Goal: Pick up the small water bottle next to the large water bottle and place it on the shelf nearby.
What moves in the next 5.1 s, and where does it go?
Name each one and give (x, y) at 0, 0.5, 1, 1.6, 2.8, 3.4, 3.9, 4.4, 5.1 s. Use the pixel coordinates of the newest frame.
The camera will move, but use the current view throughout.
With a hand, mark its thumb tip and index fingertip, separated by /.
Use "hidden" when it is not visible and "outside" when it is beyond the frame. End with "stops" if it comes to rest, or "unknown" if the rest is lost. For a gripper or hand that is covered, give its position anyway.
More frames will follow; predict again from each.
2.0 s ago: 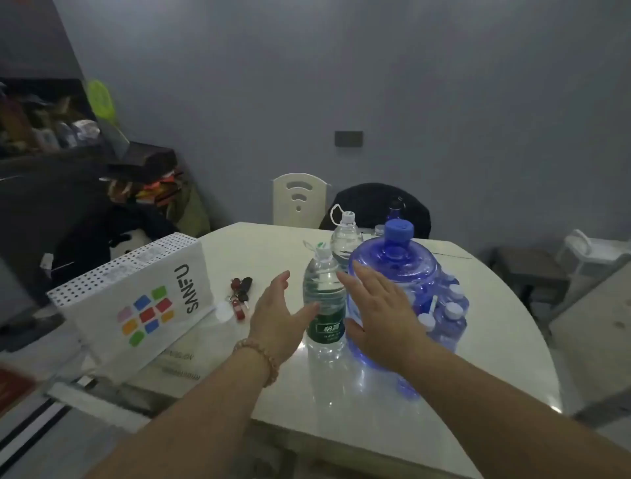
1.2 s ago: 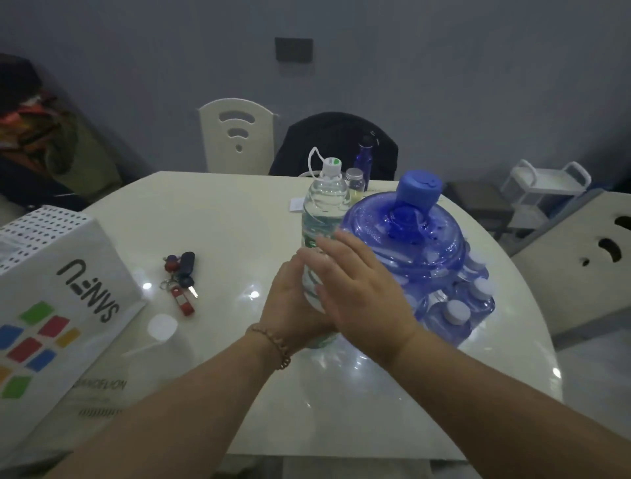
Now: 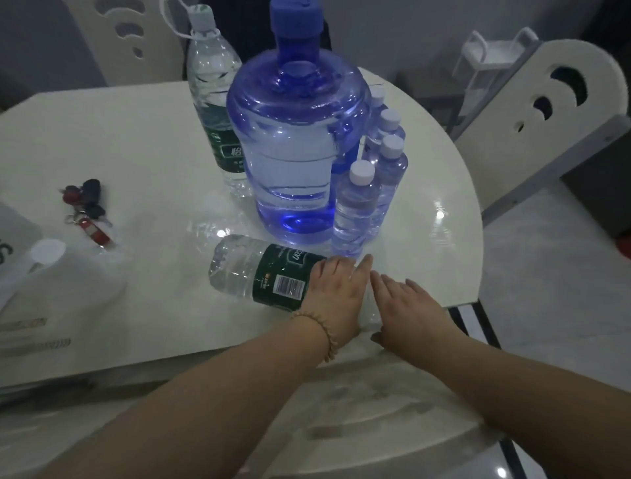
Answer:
green-label clear water bottle: (301, 281) (301, 286) (316, 289) (584, 329) outside outside outside (588, 36) (537, 37)
left hand: (369, 317)/(370, 250) (280, 310)/(301, 235) (293, 310)/(304, 249) (555, 346)/(596, 269) outside outside (621, 52)/outside (582, 30)/(600, 6) (530, 28)/(551, 16)
right hand: (369, 328)/(369, 265) (320, 330)/(307, 248) (339, 325)/(313, 253) (626, 394)/outside outside outside outside (617, 43)/(605, 21) (546, 40)/(553, 24)

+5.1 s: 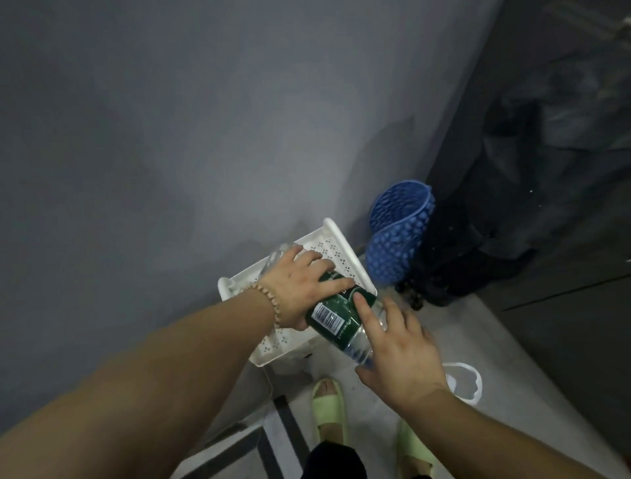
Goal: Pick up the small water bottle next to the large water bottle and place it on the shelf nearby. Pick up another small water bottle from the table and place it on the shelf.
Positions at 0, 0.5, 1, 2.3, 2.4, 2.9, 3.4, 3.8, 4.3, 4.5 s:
green-label clear water bottle: (345, 316) (326, 290) (331, 285) (323, 282) stops
left hand: (313, 319)/(352, 276) (296, 285)/(341, 262) (299, 282)/(342, 259) (314, 382)/(287, 323) (276, 461)/(228, 407) unknown
right hand: (357, 390)/(364, 300) (314, 336)/(343, 273) (318, 335)/(343, 279) (353, 384)/(324, 314) (334, 439)/(289, 369) unknown

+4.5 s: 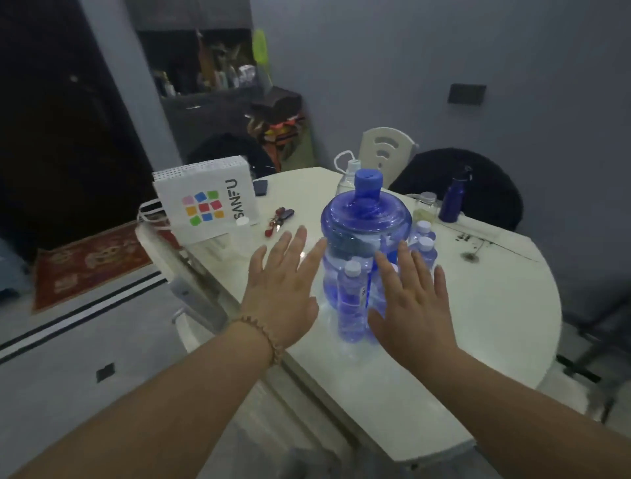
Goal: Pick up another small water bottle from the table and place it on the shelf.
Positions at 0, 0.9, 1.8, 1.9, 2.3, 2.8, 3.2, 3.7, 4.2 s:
green-label clear water bottle: (347, 183) (347, 183) (335, 209) (331, 207) (306, 216) (307, 261) (306, 285) (302, 282) (299, 296)
left hand: (317, 287)/(321, 229) (313, 190)/(321, 158) (302, 215)/(319, 184) (305, 216)/(319, 183) (302, 215)/(318, 194) (280, 285)/(298, 271) (292, 310)/(313, 299) (285, 317)/(312, 287) (276, 286)/(303, 266)
right hand: (368, 306)/(380, 252) (325, 208)/(331, 175) (330, 177)/(336, 154) (326, 175)/(330, 153) (284, 202)/(284, 191) (256, 290)/(261, 262) (268, 352)/(287, 311) (273, 351)/(302, 313) (277, 313)/(303, 275)

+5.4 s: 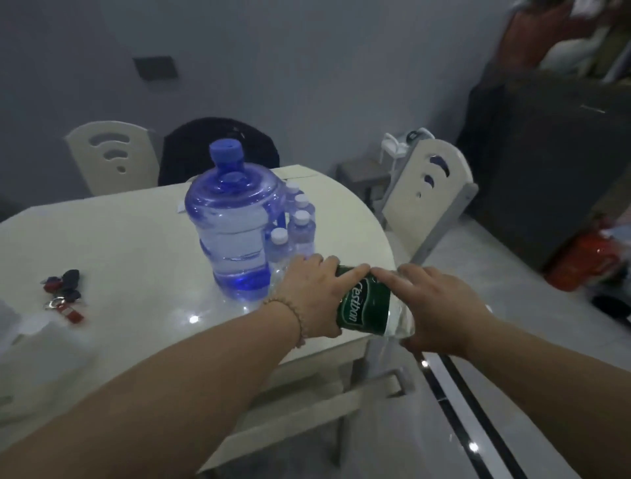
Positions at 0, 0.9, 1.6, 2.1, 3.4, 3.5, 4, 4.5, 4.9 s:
green-label clear water bottle: (367, 301) outside (570, 137) (501, 115) (412, 124) (410, 126) (406, 134) (406, 134) (411, 130)
left hand: (347, 325)/(365, 260) (580, 249)/(613, 204) (545, 159)/(559, 127) (485, 135)/(492, 112) (403, 132)/(416, 127) (400, 133)/(415, 129) (397, 142)/(410, 137) (396, 143)/(410, 135) (397, 139)/(410, 131)
right hand: (396, 344)/(374, 263) (630, 265)/outside (574, 160)/(567, 124) (505, 136)/(498, 108) (408, 137)/(419, 128) (406, 138)/(416, 131) (401, 144)/(410, 138) (403, 146)/(410, 139) (406, 139)/(411, 131)

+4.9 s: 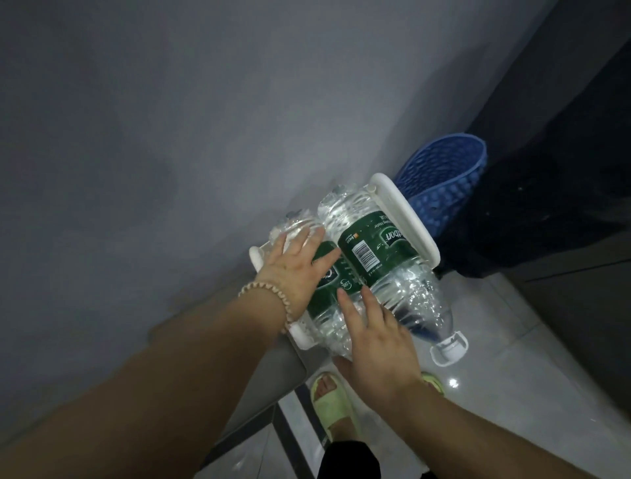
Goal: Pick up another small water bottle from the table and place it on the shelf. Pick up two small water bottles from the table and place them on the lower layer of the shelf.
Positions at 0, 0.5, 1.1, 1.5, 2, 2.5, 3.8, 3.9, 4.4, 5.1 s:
left hand: (297, 288)/(341, 239) (379, 379)/(368, 289) unknown
right hand: (329, 345)/(344, 282) (447, 420)/(444, 330) unknown

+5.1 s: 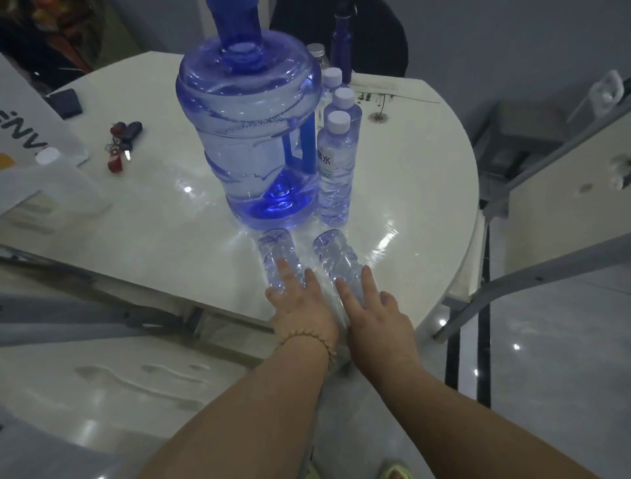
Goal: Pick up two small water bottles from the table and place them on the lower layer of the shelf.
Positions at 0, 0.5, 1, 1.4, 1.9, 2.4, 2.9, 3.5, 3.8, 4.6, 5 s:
small white-capped water bottle: (283, 267) (338, 242) outside outside outside outside outside (611, 177) (596, 169) (597, 157) (598, 164)
small white-capped water bottle: (341, 267) (390, 258) outside outside outside outside outside outside (621, 174) (616, 161) (619, 168)
left hand: (317, 318)/(305, 263) (371, 315)/(367, 252) outside outside outside outside outside outside (625, 182)/(624, 164) (621, 167)/(616, 159) (616, 176)/(620, 154)
right hand: (356, 336)/(341, 281) (409, 323)/(404, 266) outside unknown

